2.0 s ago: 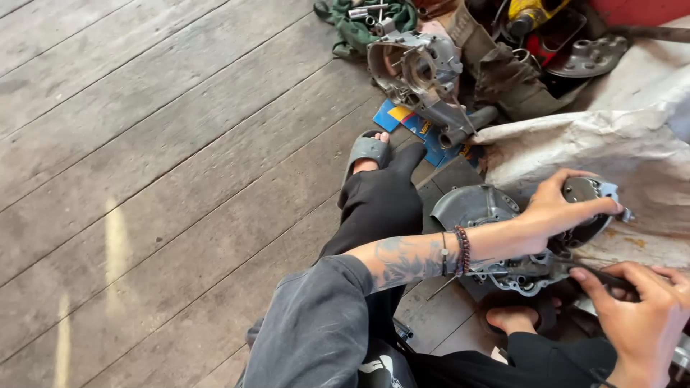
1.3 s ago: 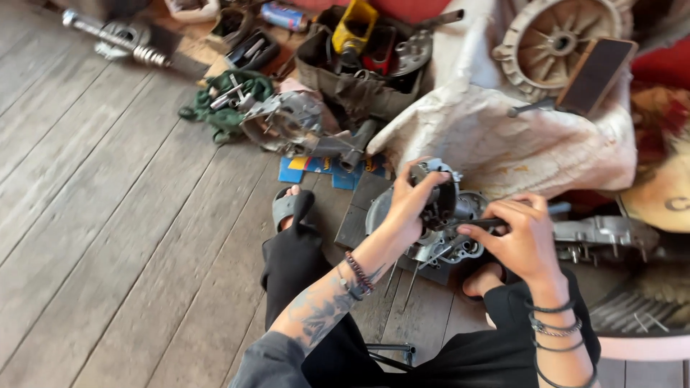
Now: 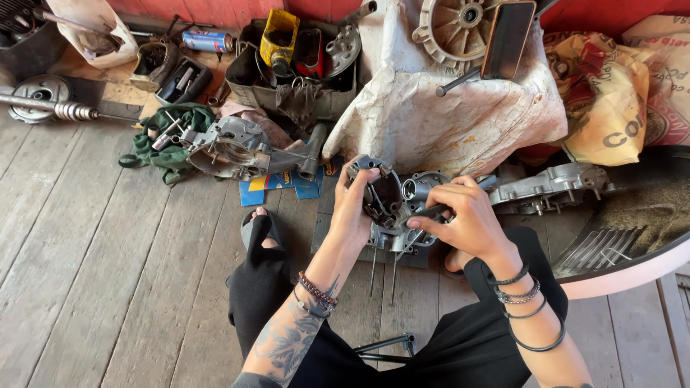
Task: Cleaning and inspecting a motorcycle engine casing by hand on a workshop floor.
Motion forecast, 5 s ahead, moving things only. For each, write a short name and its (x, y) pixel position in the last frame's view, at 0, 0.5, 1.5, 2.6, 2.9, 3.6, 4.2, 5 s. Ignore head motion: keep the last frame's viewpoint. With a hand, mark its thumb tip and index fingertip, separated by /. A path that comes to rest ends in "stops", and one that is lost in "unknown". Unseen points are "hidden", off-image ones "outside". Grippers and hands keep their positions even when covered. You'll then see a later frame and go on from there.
small metal engine housing with round plate: (377, 192) (375, 178) (341, 164) (345, 169) (332, 165) (343, 167) (334, 166) (351, 170)
black-handled wire brush: (425, 213) (428, 188) (386, 208) (390, 208) (385, 214) (392, 205) (386, 212) (400, 199)
left hand: (375, 169)/(366, 158) (339, 154)/(360, 144) (352, 145)/(341, 141) (361, 153)/(344, 144) (343, 146)/(333, 142) (353, 149)/(343, 143) (343, 148)/(334, 146) (371, 150)/(360, 151)
right hand: (406, 226)/(432, 217) (431, 194)/(426, 170) (401, 222)/(388, 197) (404, 220)/(392, 196) (400, 224)/(387, 199) (409, 218)/(395, 192) (401, 224)/(388, 199) (416, 212)/(404, 186)

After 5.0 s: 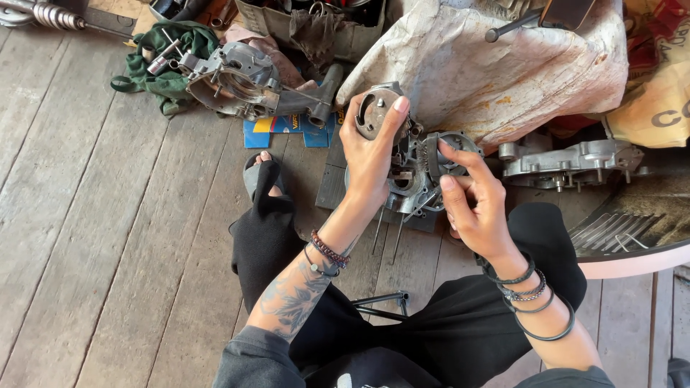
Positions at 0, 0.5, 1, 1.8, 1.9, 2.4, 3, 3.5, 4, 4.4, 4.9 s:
small metal engine housing with round plate: (383, 122) (359, 114) (361, 116) (362, 116) (372, 118) (366, 117) (386, 125) (366, 117) stops
black-handled wire brush: (433, 162) (413, 177) (413, 176) (412, 175) (417, 171) (416, 171) (430, 161) (415, 170) (416, 161) (412, 175) (409, 175)
left hand: (412, 99)/(395, 98) (381, 89)/(365, 89) (384, 93)/(368, 95) (370, 91)/(360, 95) (383, 96)/(372, 98) (378, 92)/(368, 97) (401, 101)/(390, 109) (376, 89)/(368, 94) (374, 90)/(366, 96) (370, 90)/(363, 92) (377, 89)/(367, 93)
right hand: (449, 179)/(441, 147) (428, 191)/(417, 162) (429, 191)/(419, 162) (427, 188)/(414, 160) (431, 186)/(420, 158) (430, 186)/(417, 156) (444, 179)/(436, 147) (430, 185)/(418, 155) (429, 177)/(417, 151) (426, 188)/(414, 161) (424, 186)/(410, 160)

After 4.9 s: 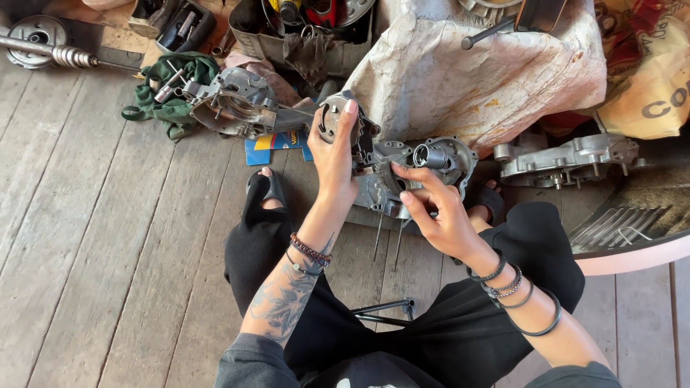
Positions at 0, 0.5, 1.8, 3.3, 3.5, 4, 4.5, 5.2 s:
small metal engine housing with round plate: (345, 127) (356, 132) (352, 131) (353, 130) (367, 134) (355, 127) stops
black-handled wire brush: (390, 179) (399, 171) (397, 174) (396, 175) (404, 171) stops
left hand: (354, 100)/(348, 105) (376, 109)/(363, 116) (368, 106)/(359, 110) (365, 109)/(358, 110) (381, 113)/(371, 116) (362, 103)/(358, 106) (367, 102)/(361, 109) (376, 105)/(364, 110)
right hand: (405, 189)/(390, 165) (412, 183)/(399, 157) (411, 188)/(399, 161) (411, 190)/(397, 163) (418, 187)/(406, 159) stops

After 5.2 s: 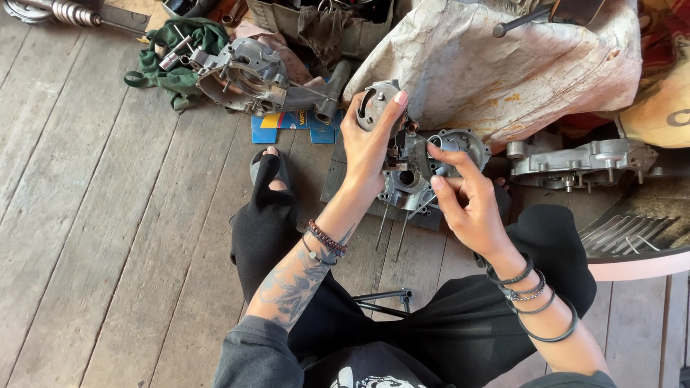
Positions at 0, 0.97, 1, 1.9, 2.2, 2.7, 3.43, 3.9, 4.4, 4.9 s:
small metal engine housing with round plate: (385, 116) (393, 116) (394, 119) (400, 124) (397, 123) (398, 124) (423, 137) (417, 130) (399, 143) (405, 157)
black-handled wire brush: (424, 162) (445, 178) (444, 180) (445, 177) (443, 177) (445, 180) (465, 139) (453, 134) (436, 149) (430, 173)
left hand: (406, 92)/(391, 96) (412, 95)/(400, 99) (415, 98)/(402, 101) (434, 111)/(413, 102) (428, 108)/(409, 102) (426, 103)/(412, 108) (406, 122)/(423, 110) (407, 111)/(410, 115) (377, 108)/(394, 115) (394, 119)/(396, 114)
right hand: (440, 178)/(429, 150) (435, 183)/(433, 163) (432, 187)/(433, 163) (430, 190)/(440, 171) (431, 189)/(440, 171) (430, 191)/(440, 174) (472, 146)/(465, 144) (462, 147)/(460, 143) (444, 155)/(446, 136) (435, 183)/(434, 175)

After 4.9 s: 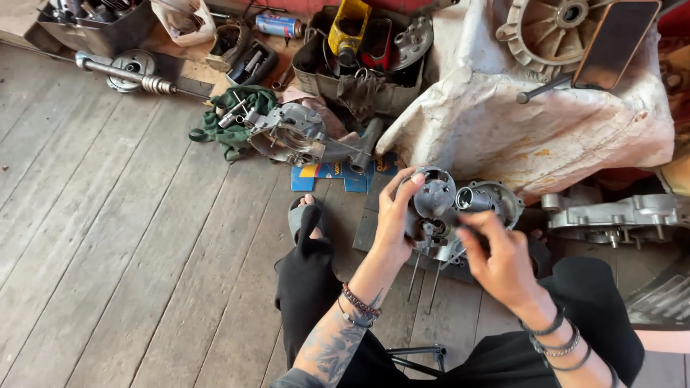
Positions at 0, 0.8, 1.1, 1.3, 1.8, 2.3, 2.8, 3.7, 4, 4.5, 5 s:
black-handled wire brush: (456, 221) (456, 215) (457, 232) (459, 227) (458, 214) (461, 222) (451, 238) (457, 225) (456, 221) (457, 216) (464, 215)
left hand: (420, 172)/(423, 167) (439, 190)/(441, 187) (429, 182)/(435, 188) (428, 181)/(433, 188) (426, 176)/(432, 186) (429, 177)/(432, 187) (427, 178)/(433, 189) (431, 180)/(434, 187) (427, 179)/(430, 185) (421, 178)/(428, 186) (420, 180)/(428, 187)
right hand: (460, 231)/(459, 224) (466, 226)/(464, 222) (456, 235)/(455, 233) (459, 233)/(458, 232) (463, 222)/(461, 217) (458, 228)/(456, 224) (450, 240)/(446, 235) (459, 227)/(457, 225) (460, 225)/(457, 222) (463, 223)/(461, 220) (468, 218)/(464, 214)

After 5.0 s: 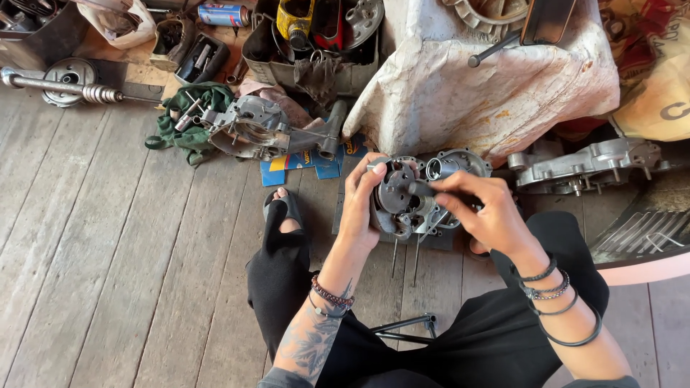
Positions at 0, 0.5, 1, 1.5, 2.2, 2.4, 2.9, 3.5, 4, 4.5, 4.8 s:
left hand: (380, 163)/(391, 169) (379, 164)/(388, 170) (385, 164)/(393, 170) (403, 176)/(405, 175) (405, 171)/(404, 171) (399, 168)/(401, 169) (385, 164)/(393, 169) (394, 171)/(397, 171) (403, 174)/(403, 172) (400, 170)/(402, 173) (391, 162)/(397, 168)

